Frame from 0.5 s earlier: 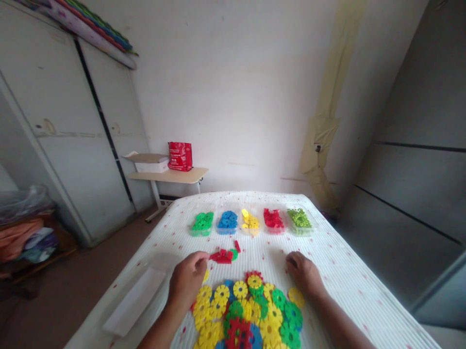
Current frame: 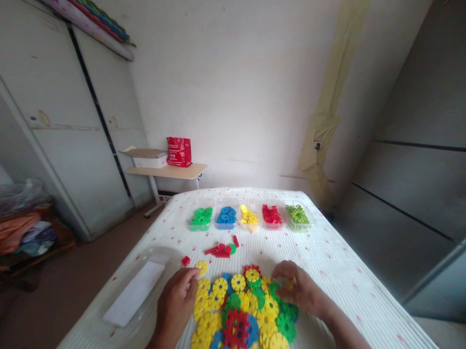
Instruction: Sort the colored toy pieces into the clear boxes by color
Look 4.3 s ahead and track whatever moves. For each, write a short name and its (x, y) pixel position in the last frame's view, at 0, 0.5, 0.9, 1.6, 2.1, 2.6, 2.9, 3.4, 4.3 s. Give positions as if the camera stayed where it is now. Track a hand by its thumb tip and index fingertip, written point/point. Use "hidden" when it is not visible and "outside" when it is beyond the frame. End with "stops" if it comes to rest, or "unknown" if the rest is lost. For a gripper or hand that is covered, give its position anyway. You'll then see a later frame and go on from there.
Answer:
red toothed plate: (251, 270) (251, 270) (251, 270) (251, 267) (254, 252) stops
left hand: (195, 276)/(200, 272) (246, 338)/(251, 306) (227, 313)/(239, 292) (218, 300)/(231, 294) (227, 304)/(231, 295) (227, 303)/(233, 288) (230, 301)/(233, 288) (221, 286)/(226, 288) (227, 291)/(230, 296)
right hand: (280, 289)/(274, 282) (274, 278)/(266, 269) (268, 271)/(259, 268) (258, 291)/(247, 283) (269, 274)/(259, 270) (267, 280)/(258, 273) (261, 281)/(257, 273) (260, 262)/(259, 267) (238, 269)/(240, 279)

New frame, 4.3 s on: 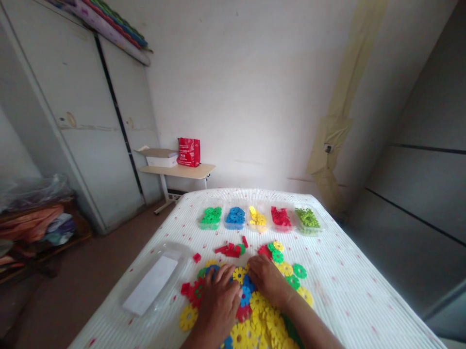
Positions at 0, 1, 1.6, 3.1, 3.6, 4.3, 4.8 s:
left hand: (237, 289)/(240, 294) (223, 275)/(224, 283) (223, 274)/(225, 280) (222, 280)/(224, 282) (232, 272)/(242, 269) (229, 267)/(234, 265) (226, 286)/(236, 285)
right hand: (248, 269)/(250, 278) (253, 277)/(249, 268) (255, 282)/(249, 275) (260, 226)/(260, 223) (310, 262)/(306, 265) (305, 264)/(302, 266) (306, 264)/(301, 266)

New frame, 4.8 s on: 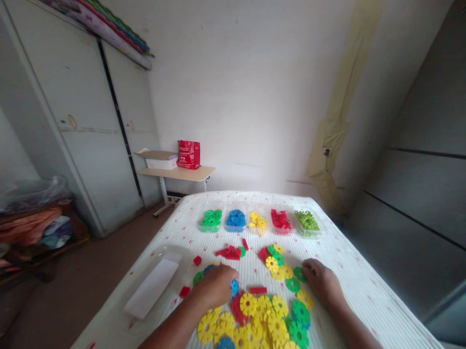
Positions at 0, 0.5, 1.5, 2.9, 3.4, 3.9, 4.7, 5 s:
blue flower disc: (234, 285) (234, 285) (234, 260) hidden hidden hidden hidden hidden
yellow flower disc: (287, 272) (287, 272) (287, 272) (287, 272) (287, 271) (280, 249) hidden hidden
left hand: (227, 290)/(237, 290) (227, 283)/(235, 284) (234, 261)/(235, 258) (213, 287)/(219, 285) (215, 288)/(221, 286) (214, 287)/(221, 287) (223, 282)/(227, 269) (224, 279)/(230, 276)
right hand: (306, 267)/(302, 269) (306, 268)/(302, 270) (306, 269)/(302, 271) (283, 250)/(279, 243) (294, 274)/(287, 267) (284, 251)/(283, 247) (320, 268)/(316, 272) (317, 267)/(314, 270)

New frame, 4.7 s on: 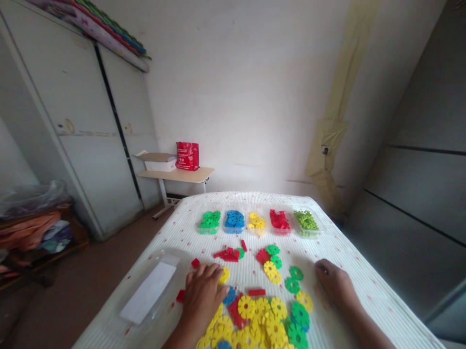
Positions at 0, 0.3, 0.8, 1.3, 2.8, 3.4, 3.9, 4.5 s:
yellow flower disc: (224, 275) (226, 276) (242, 253) hidden hidden hidden hidden hidden
left hand: (221, 284)/(225, 271) (222, 282)/(229, 278) (241, 248)/(239, 246) (234, 232)/(232, 229) (207, 288)/(209, 270) (235, 307)/(245, 285) (226, 319)/(230, 285) outside/(247, 297)
right hand: (319, 269)/(315, 272) (316, 267)/(313, 271) (316, 267)/(313, 271) (314, 267)/(311, 270) (275, 234)/(275, 240) (317, 274)/(316, 280) (316, 273)/(313, 278) (295, 270)/(289, 266)

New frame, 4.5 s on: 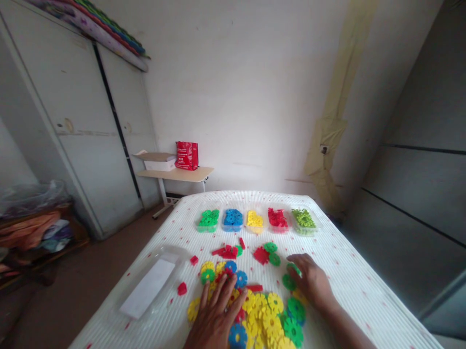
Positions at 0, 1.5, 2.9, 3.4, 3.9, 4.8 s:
red toothed plate: (261, 255) (244, 240) (241, 247) (239, 249) (274, 212) hidden
left hand: (242, 344)/(245, 292) (206, 295)/(212, 286) (210, 295)/(214, 288) (210, 295)/(214, 294) (211, 298)/(215, 295) (224, 267)/(230, 265)
right hand: (292, 267)/(286, 262) (248, 239)/(245, 236) (246, 248)/(240, 242) (246, 248)/(241, 249) (275, 210)/(277, 209) (314, 268)/(310, 268)

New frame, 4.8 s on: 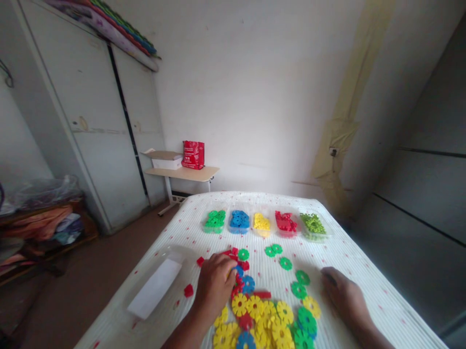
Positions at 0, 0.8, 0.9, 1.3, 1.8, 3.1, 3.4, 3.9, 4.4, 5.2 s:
small red bar: (244, 265) (244, 265) (244, 265) (242, 254) (270, 242) hidden hidden hidden hidden hidden
green flower disc: (302, 277) (302, 277) (302, 277) (302, 277) (302, 277) (302, 278) (299, 272) (285, 265) (225, 216) hidden
green flower disc: (285, 264) (285, 264) (285, 264) (285, 264) (285, 264) (285, 264) (285, 264) (285, 263) (223, 216) hidden
left hand: (231, 271)/(238, 269) (230, 256)/(233, 256) (227, 251)/(230, 250) (236, 253)/(239, 253) (268, 242)/(267, 239) (218, 294)/(225, 291) (215, 291)/(221, 288) stops
right hand: (326, 277)/(320, 276) (323, 275)/(318, 274) (323, 275)/(318, 274) (324, 274)/(318, 274) (324, 275)/(317, 274) (307, 277)/(306, 276) (304, 271)/(302, 269) (290, 268)/(286, 263) (233, 224)/(231, 218) (288, 249)/(282, 248)

